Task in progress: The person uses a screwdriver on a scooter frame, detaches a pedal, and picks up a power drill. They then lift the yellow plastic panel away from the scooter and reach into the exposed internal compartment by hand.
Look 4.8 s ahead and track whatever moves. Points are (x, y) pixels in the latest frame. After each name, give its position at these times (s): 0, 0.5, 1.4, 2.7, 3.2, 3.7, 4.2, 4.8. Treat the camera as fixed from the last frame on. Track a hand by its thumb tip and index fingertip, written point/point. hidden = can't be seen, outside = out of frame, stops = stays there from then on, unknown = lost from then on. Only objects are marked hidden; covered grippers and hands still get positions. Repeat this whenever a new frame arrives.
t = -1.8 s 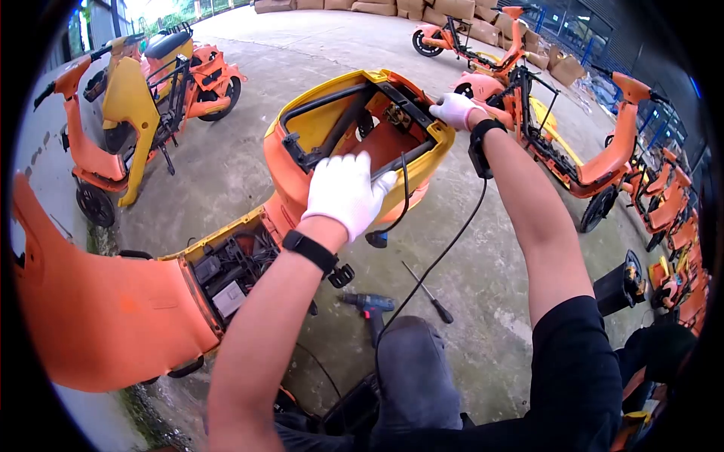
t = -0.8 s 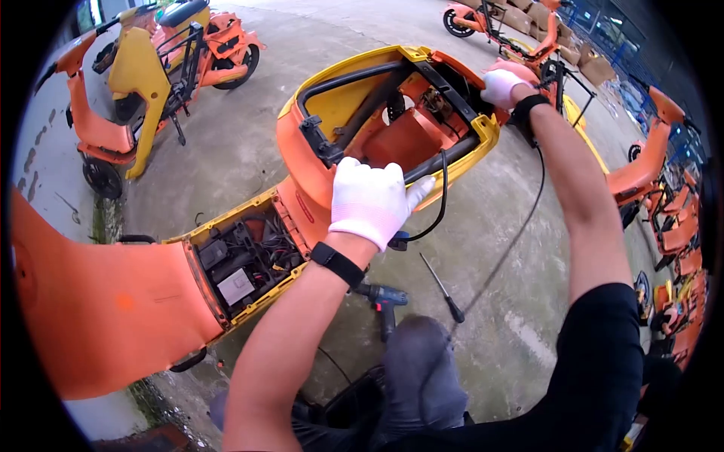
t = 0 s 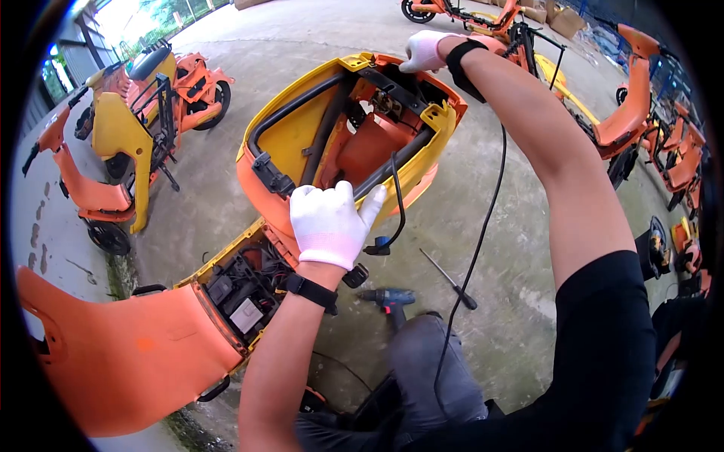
long screwdriver with black handle: (450, 280) (450, 280) (450, 280) (450, 280) (450, 280) (450, 280) (450, 280) (448, 264)
orange plastic tail panel with light: (430, 77) (426, 75) (414, 72) hidden hidden hidden hidden (426, 77)
right hand: (402, 69)/(420, 64) (389, 60)/(391, 53) (429, 90)/(442, 95) unknown

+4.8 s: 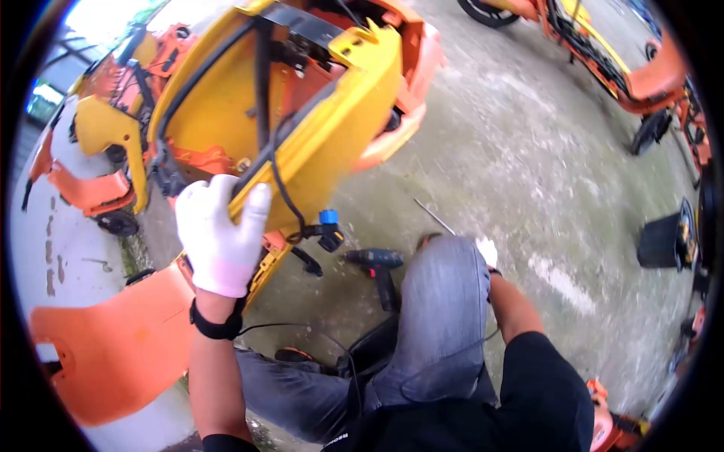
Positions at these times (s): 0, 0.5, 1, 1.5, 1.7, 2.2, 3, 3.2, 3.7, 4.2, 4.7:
long screwdriver with black handle: (442, 223) (516, 198) outside outside outside outside (268, 78) (178, 175) outside (474, 175) (457, 186)
left hand: (265, 184)/(238, 186) (262, 189)/(236, 194) (256, 194)/(229, 205) (255, 194)/(230, 206) (253, 194)/(230, 207) (256, 194)/(231, 204) (154, 209)/(200, 156) (145, 175)/(178, 154) (251, 202)/(231, 181) (253, 198)/(239, 177) (250, 193)/(237, 178)
right hand: (472, 245)/(475, 244) (527, 201)/(525, 203) unknown

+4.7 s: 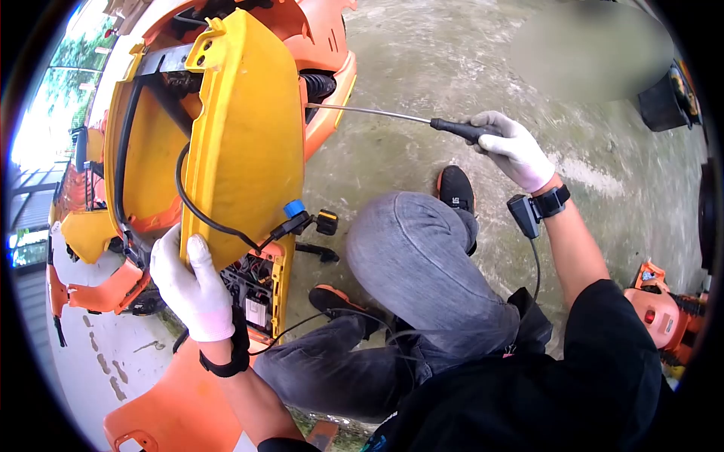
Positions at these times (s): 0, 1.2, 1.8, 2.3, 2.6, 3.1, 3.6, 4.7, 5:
long screwdriver with black handle: (405, 118) (393, 124) (344, 129) (331, 150) (350, 164) (339, 163) (327, 163) (400, 174) (368, 178)
left hand: (193, 233)/(181, 225) (194, 231)/(183, 227) (192, 226)/(180, 219) (202, 230)/(177, 226) (202, 231)/(179, 227) (198, 240)/(170, 222) (193, 228)/(188, 241) (173, 224)/(184, 248) (186, 228)/(187, 255)
right hand: (483, 131)/(469, 117) (448, 130)/(443, 126) (365, 131)/(362, 126) (346, 153)/(355, 148) (342, 162)/(351, 155) (338, 163)/(350, 160) (333, 166)/(350, 177) (426, 175)/(437, 176) (393, 182)/(403, 180)

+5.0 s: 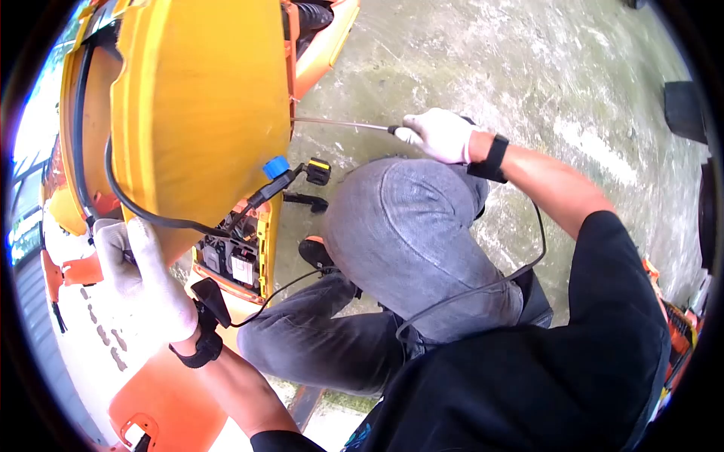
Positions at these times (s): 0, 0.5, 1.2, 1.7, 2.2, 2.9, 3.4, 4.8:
long screwdriver with black handle: (368, 127) (307, 122) (370, 110) (419, 104) outside hidden hidden outside
left hand: (136, 217)/(143, 249) (143, 219)/(143, 244) (166, 223)/(153, 236) (132, 223)/(135, 249) (138, 237)/(133, 248) (150, 235)/(135, 242) (147, 224)/(138, 242) (147, 236)/(138, 244)
right hand: (398, 133)/(409, 131) (314, 123)/(331, 119) (352, 132)/(355, 126) (450, 119)/(464, 123) (600, 46)/(576, 32) unknown

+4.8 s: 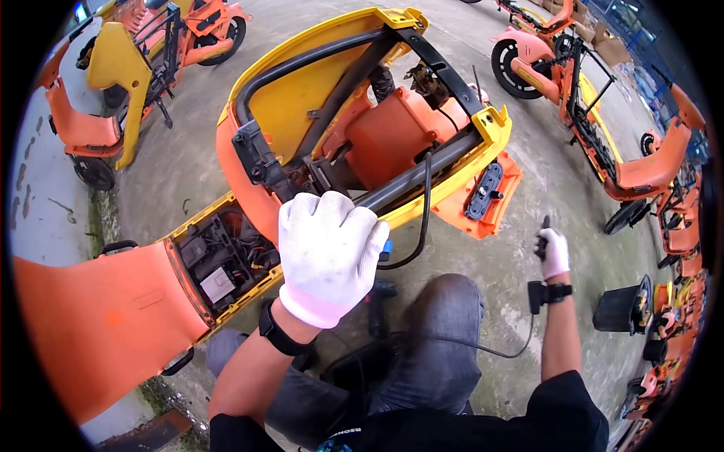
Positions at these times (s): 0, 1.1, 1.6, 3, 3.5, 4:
long screwdriver with black handle: (545, 226) (360, 99) hidden hidden (410, 136) (587, 258)
left hand: (373, 224)/(368, 222) (361, 237)/(354, 220) (359, 232)/(354, 220) (365, 228)/(353, 226) (361, 230)/(359, 220) (376, 220)/(348, 224)
right hand: (542, 228)/(542, 228) (369, 80)/(370, 75) (383, 93)/(386, 93) (401, 112)/(404, 106) (429, 114)/(414, 100) (598, 278)/(585, 265)

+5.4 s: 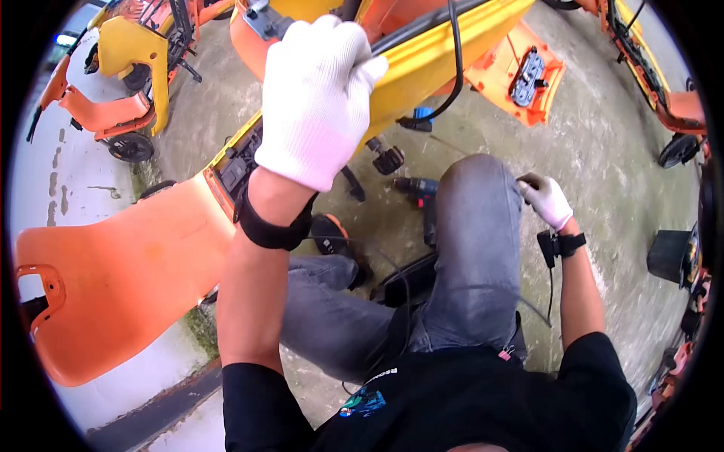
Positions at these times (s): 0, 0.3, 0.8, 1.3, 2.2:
long screwdriver with black handle: (462, 151) (514, 163) (586, 113) (582, 72) (601, 60)
black cable with blue connector: (420, 119) (420, 119) (420, 119) (438, 155) (357, 23)
left hand: (374, 59)/(357, 61) (365, 61)/(355, 59) (457, 130)/(445, 93) (430, 151)/(426, 140) (247, 21)/outside
right hand: (519, 184)/(519, 184) (555, 191)/(553, 194) (592, 181)/(576, 168) (560, 143)/(547, 152) (573, 113)/(556, 118)

